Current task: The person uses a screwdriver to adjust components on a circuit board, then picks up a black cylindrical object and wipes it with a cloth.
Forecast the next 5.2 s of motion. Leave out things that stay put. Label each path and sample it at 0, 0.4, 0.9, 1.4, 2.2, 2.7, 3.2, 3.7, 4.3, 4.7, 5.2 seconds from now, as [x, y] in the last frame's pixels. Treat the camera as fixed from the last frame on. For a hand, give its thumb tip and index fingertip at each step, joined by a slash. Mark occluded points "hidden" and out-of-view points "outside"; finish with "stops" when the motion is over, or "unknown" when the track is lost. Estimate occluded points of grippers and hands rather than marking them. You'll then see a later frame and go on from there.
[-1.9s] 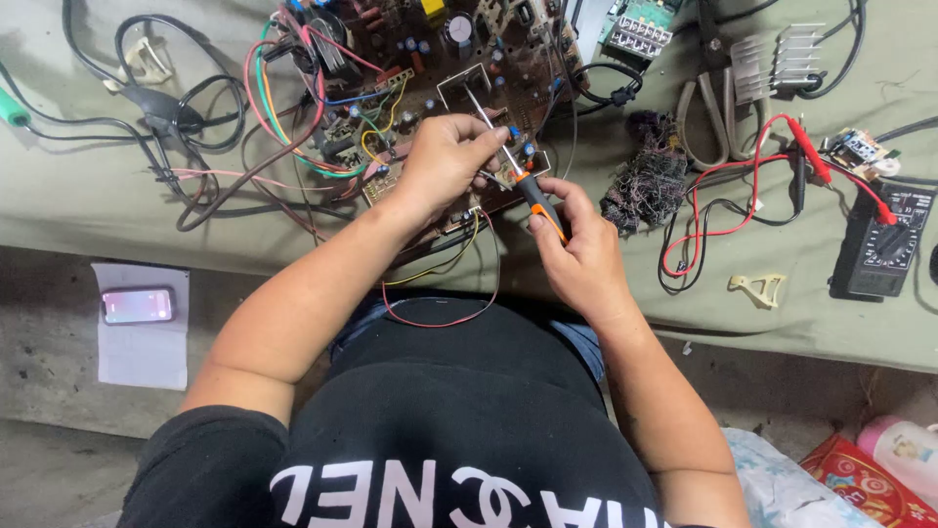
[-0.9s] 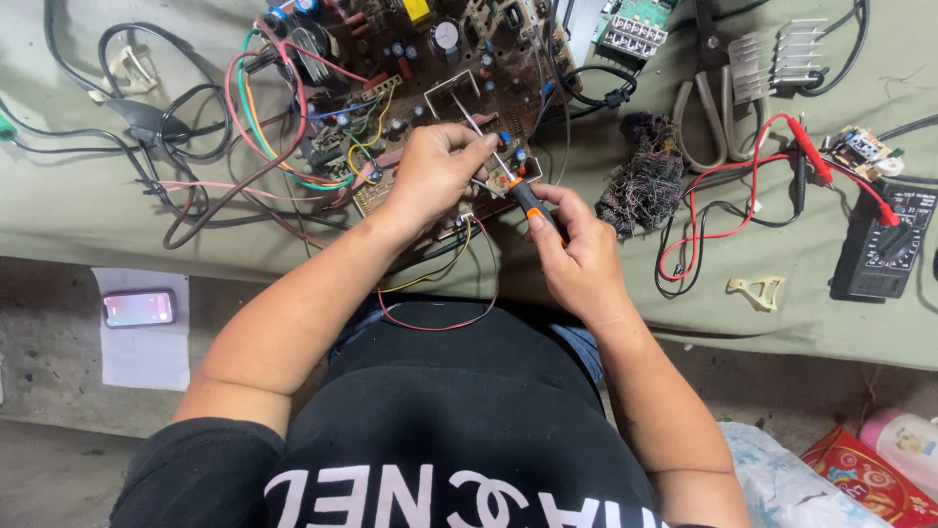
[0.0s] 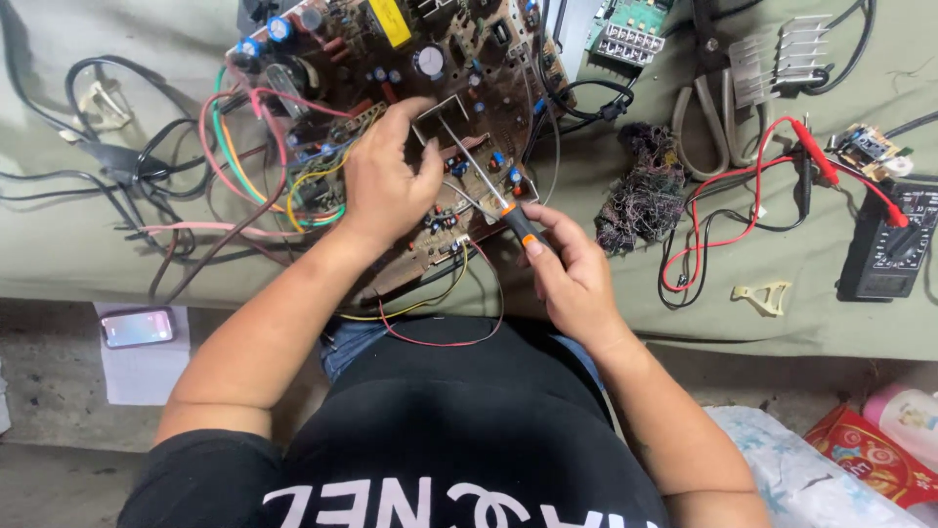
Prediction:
right hand: [532, 243]/[525, 209] [523, 243]/[518, 206] [527, 244]/[520, 213] [521, 249]/[519, 220] [525, 250]/[520, 218] [523, 248]/[522, 218] [523, 247]/[521, 219] [504, 251]/[506, 218] [522, 245]/[520, 213] [522, 260]/[534, 219] [532, 255]/[531, 211]

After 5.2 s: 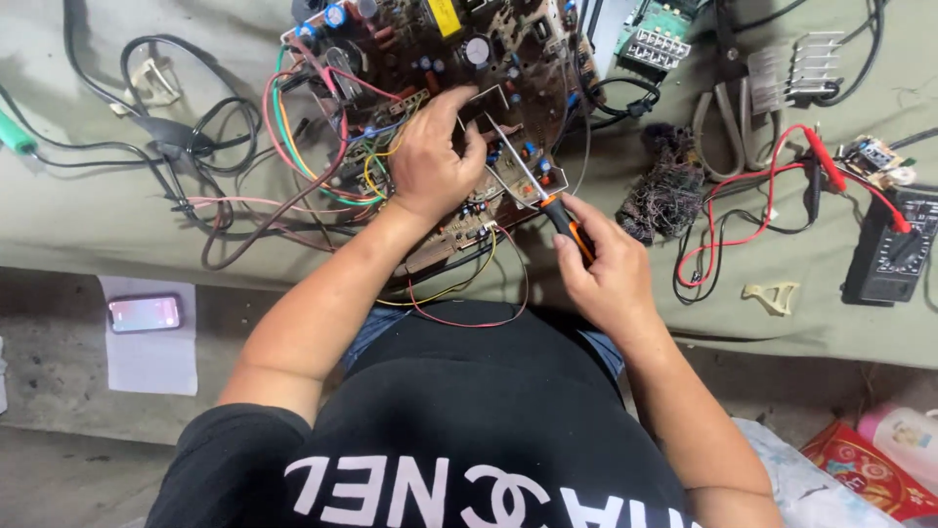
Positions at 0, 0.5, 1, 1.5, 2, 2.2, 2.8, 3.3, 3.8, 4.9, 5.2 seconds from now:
large brown circuit board with wires: [441, 114] [441, 115] [440, 116] [441, 116] [438, 117] [451, 112] [439, 90] [441, 87] [455, 103] [436, 117] [435, 116]

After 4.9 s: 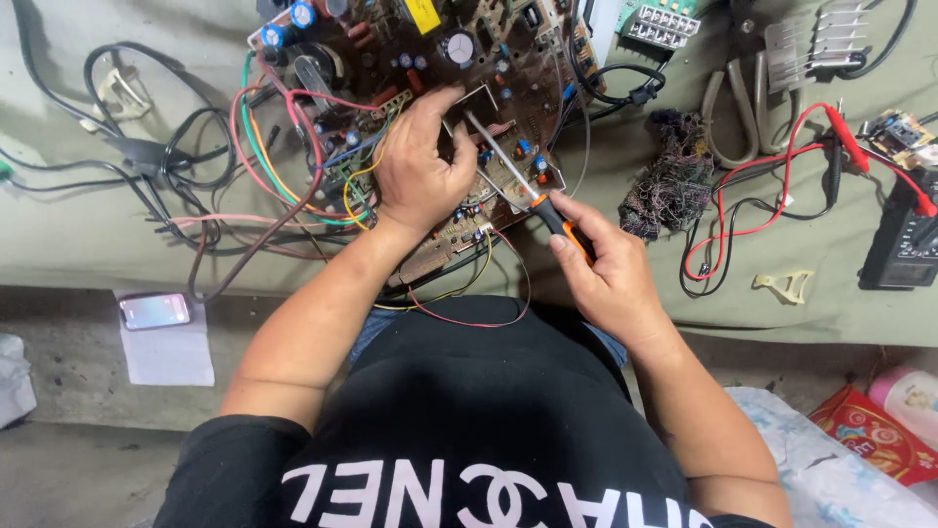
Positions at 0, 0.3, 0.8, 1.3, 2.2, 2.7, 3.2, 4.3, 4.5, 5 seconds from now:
right hand: [556, 239]/[554, 196] [556, 240]/[556, 198] [552, 237]/[550, 196] [554, 231]/[549, 190] [555, 232]/[551, 191] [550, 228]/[549, 190] [533, 238]/[534, 205] [535, 235]/[531, 204] [539, 234]/[534, 205] [553, 258]/[560, 223]

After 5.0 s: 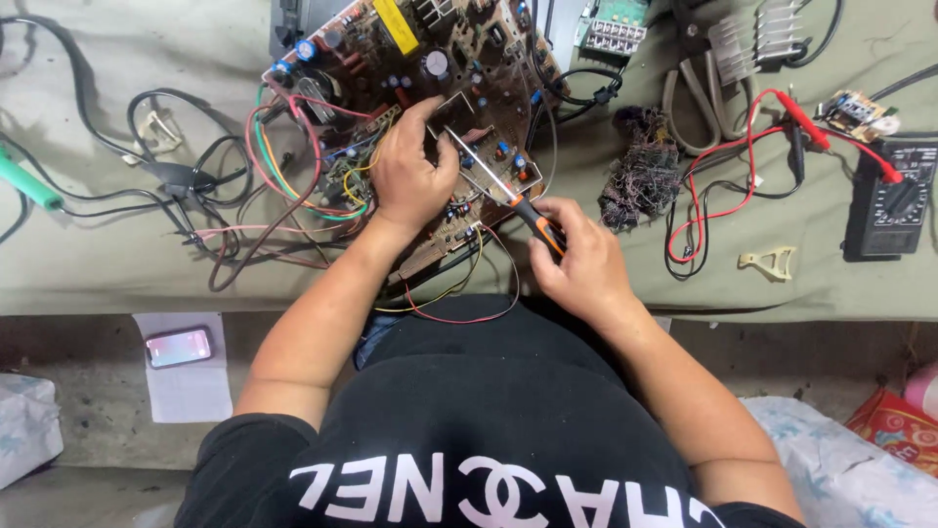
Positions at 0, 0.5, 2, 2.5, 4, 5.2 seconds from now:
orange and black screwdriver: [516, 199] [548, 214] [516, 223] stops
large brown circuit board with wires: [412, 126] [415, 159] [417, 159] [418, 159] [413, 154] [412, 149]
left hand: [439, 141]/[439, 101] [439, 172]/[441, 140] [439, 171]/[445, 135] stops
right hand: [535, 244]/[538, 212] [581, 250]/[580, 224] [544, 257]/[533, 226] [541, 259]/[530, 229] [537, 259]/[529, 228] [528, 248]/[520, 223]

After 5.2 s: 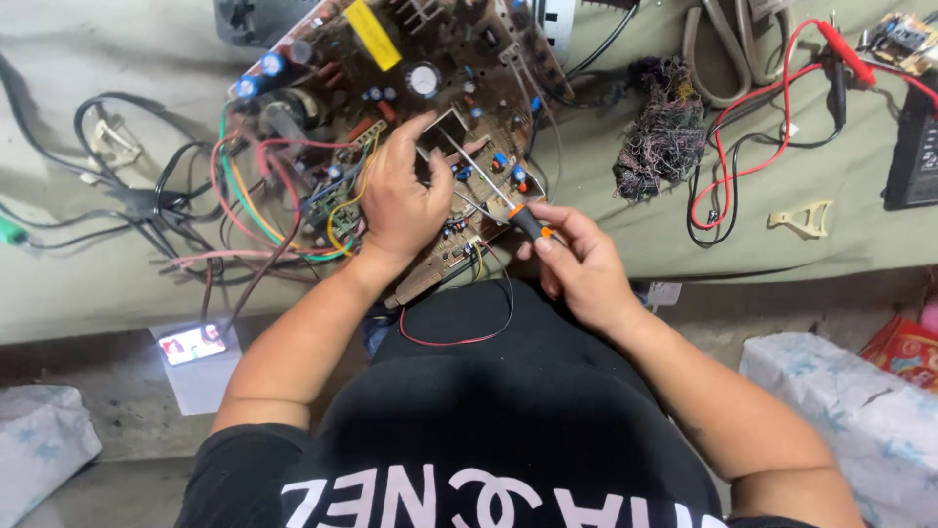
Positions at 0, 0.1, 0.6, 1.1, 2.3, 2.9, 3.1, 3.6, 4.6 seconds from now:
orange and black screwdriver: [516, 211] [510, 211] [502, 199] [503, 197] [523, 194] [517, 200] [510, 201] [515, 199] [505, 199]
large brown circuit board with wires: [399, 141] [395, 140] [380, 127] [381, 128] [367, 102] [376, 120] [383, 128] stops
left hand: [435, 157]/[432, 119] [432, 155]/[431, 117] [425, 145]/[424, 108] [425, 143]/[423, 106] [416, 149]/[414, 146] [420, 141]/[401, 109] [417, 148]/[403, 110] [419, 147]/[407, 114] [423, 148]/[411, 110]
right hand: [540, 240]/[528, 210] [533, 244]/[527, 209] [517, 236]/[509, 205] [520, 231]/[513, 201] [554, 211]/[543, 192] [535, 233]/[536, 197] [533, 236]/[531, 202] [537, 236]/[532, 200] [526, 236]/[522, 203]

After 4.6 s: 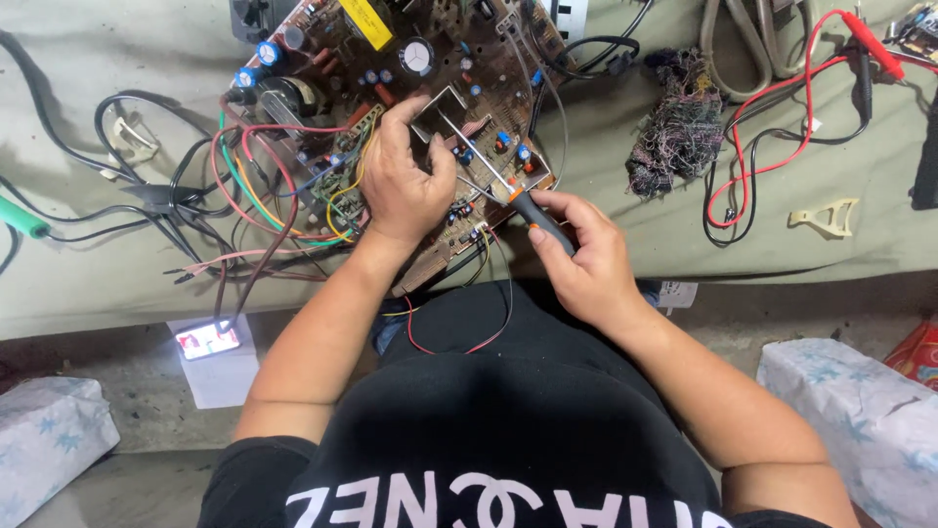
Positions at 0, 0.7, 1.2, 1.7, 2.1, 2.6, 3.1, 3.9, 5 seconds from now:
right hand: [538, 232]/[533, 198] [523, 222]/[520, 196] [521, 221]/[519, 195] [537, 223]/[537, 183] [539, 224]/[535, 180] [537, 222]/[530, 177] [529, 216]/[520, 183] [529, 210]/[524, 182] [528, 208]/[526, 178]

